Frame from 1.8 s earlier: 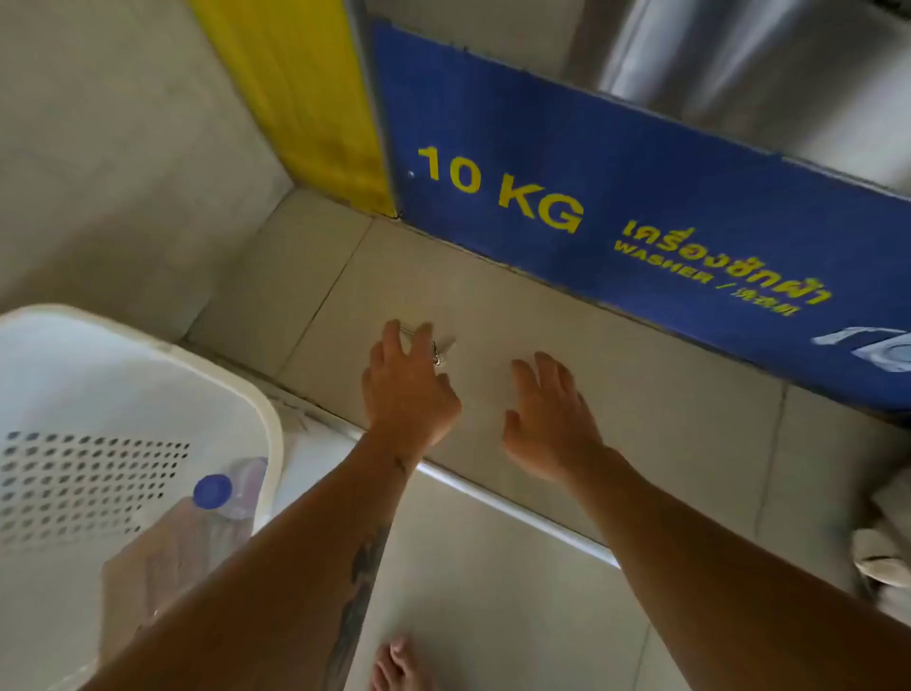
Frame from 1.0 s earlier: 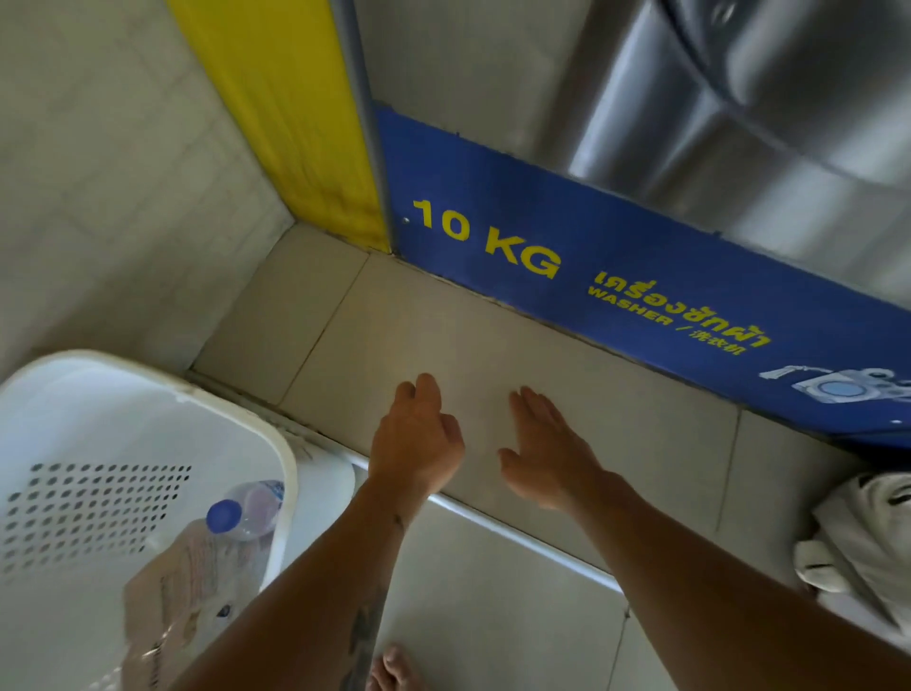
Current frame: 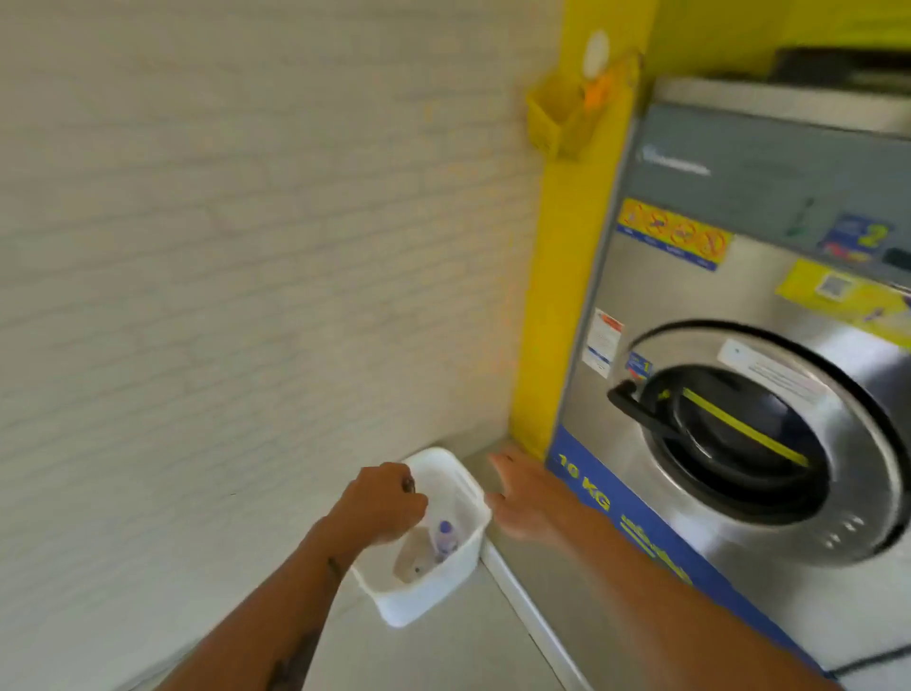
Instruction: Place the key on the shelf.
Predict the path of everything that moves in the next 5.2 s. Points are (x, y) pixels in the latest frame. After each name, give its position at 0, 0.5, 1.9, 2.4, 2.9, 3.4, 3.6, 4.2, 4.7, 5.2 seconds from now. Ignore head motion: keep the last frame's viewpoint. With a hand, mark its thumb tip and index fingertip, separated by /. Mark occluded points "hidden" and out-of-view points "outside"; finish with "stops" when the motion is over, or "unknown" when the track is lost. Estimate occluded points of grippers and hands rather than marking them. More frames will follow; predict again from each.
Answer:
bunch of metal keys: (408, 484) outside hidden hidden hidden hidden hidden hidden hidden hidden
left hand: (421, 489)/(411, 496) outside unknown
right hand: (489, 485)/(492, 457) outside unknown

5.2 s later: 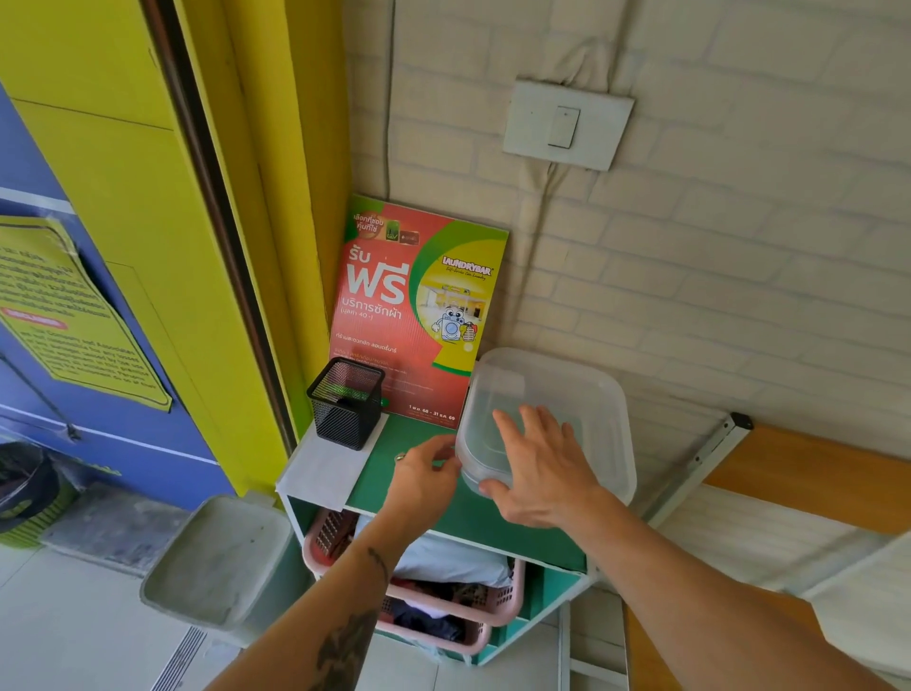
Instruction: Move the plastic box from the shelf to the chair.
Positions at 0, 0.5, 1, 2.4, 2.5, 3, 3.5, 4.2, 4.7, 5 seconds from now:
clear plastic box lid: (548, 420) (548, 421) (545, 419) (543, 418) (544, 418) (545, 420) (552, 403) (694, 458) (874, 627) (849, 678)
left hand: (455, 459)/(465, 443) (467, 458)/(468, 436) (460, 457)/(464, 439) (507, 424)/(491, 382) (505, 420)/(488, 382) (503, 412)/(485, 383) (506, 397)/(491, 360) (664, 462)/(644, 410) (867, 635)/(824, 583) (837, 675)/(801, 632)
right hand: (483, 483)/(500, 407) (485, 478)/(498, 408) (488, 459)/(501, 396) (585, 430)/(616, 401) (588, 425)/(617, 397) (594, 420)/(620, 394) (607, 401)/(625, 376) (766, 495)/(789, 461) outside outside

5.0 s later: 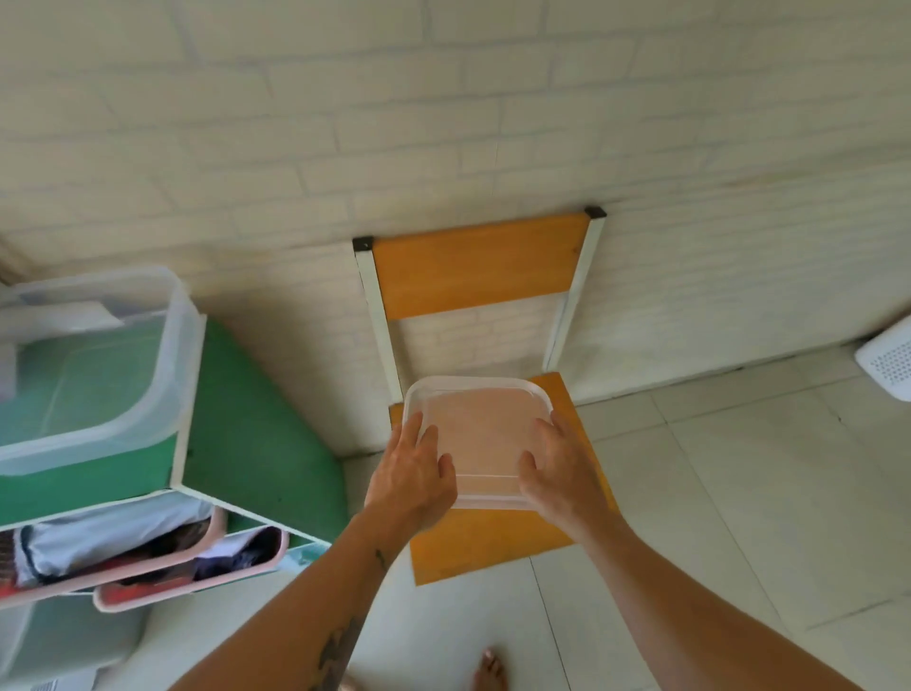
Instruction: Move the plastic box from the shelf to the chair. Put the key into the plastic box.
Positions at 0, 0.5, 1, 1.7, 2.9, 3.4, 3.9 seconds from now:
clear plastic box lid: (478, 442) (488, 466) (476, 464) stops
left hand: (448, 449)/(438, 423) (458, 476)/(455, 453) (450, 480)/(448, 455) (264, 435)/(295, 412) outside outside outside
right hand: (526, 451)/(536, 424) (516, 476)/(526, 453) (504, 478)/(515, 446) (362, 397)/(374, 352) (85, 374)/(118, 325) (98, 371)/(133, 329) (97, 364)/(139, 318)

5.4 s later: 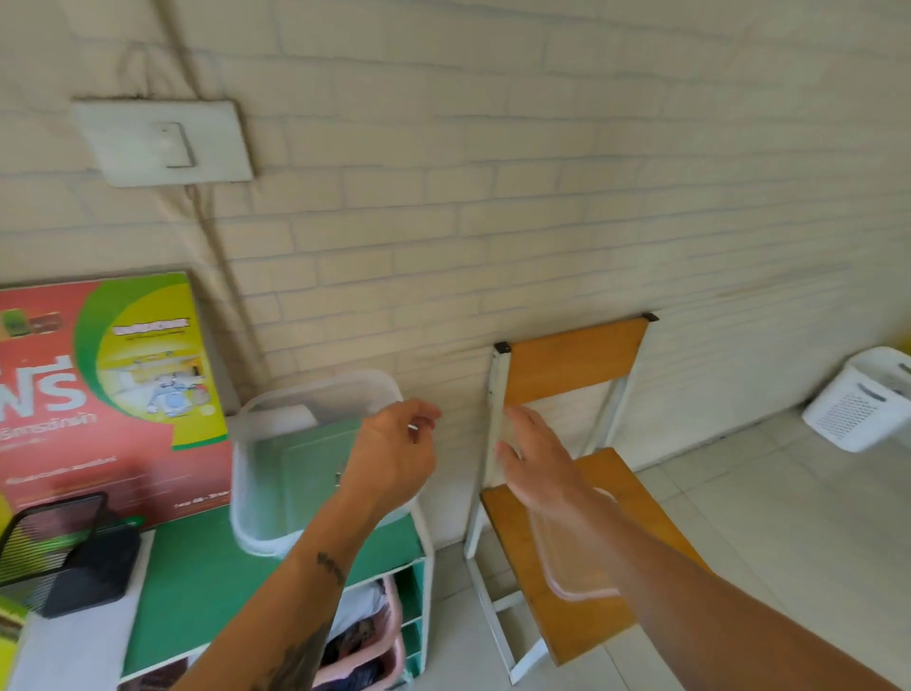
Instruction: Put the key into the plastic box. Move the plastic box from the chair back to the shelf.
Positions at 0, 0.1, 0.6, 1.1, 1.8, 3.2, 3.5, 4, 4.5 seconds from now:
clear plastic box lid: (576, 553) (576, 553) (576, 553) (576, 553) (602, 518) (307, 431) (317, 444) stops
left hand: (418, 428)/(443, 418) (471, 435)/(495, 426) (593, 519)/(583, 497) (583, 554)/(557, 530) (574, 525)/(563, 505) (252, 480)/(239, 430) (263, 481)/(249, 434) (268, 482)/(253, 437) (270, 478)/(251, 435)
right hand: (500, 438)/(509, 401) (544, 448)/(549, 416) (641, 520)/(634, 499) (625, 544)/(621, 520) (625, 524)/(631, 509) (368, 438)/(379, 398) (365, 448)/(378, 405) (365, 446)/(375, 405) (363, 440)/(376, 410)

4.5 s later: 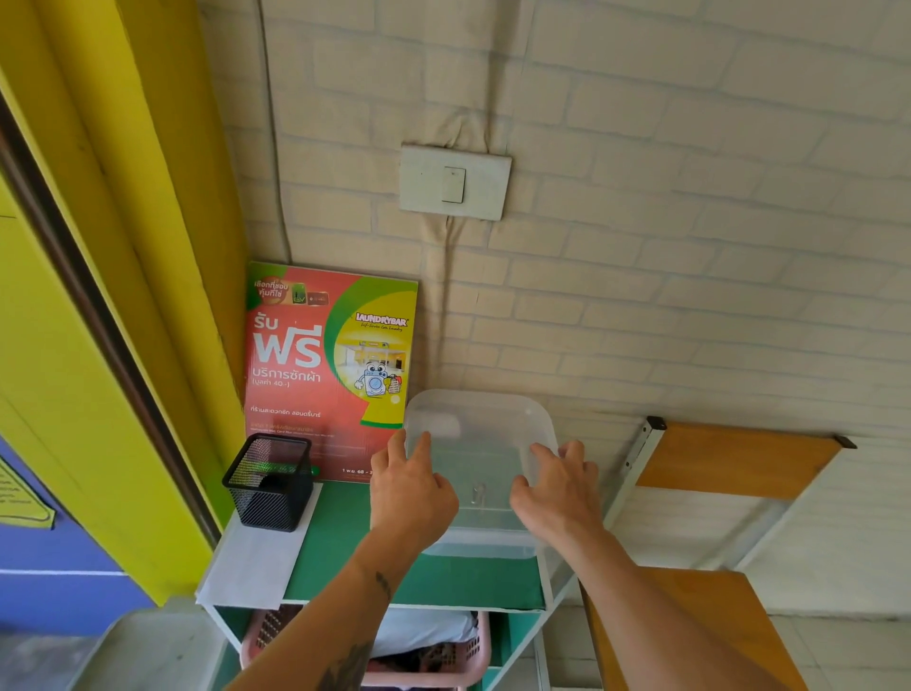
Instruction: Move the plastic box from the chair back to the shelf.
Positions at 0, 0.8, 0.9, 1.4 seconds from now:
left hand: (434, 477)/(424, 432) (468, 455)/(458, 409) stops
right hand: (519, 472)/(534, 447) (498, 448)/(512, 407) stops

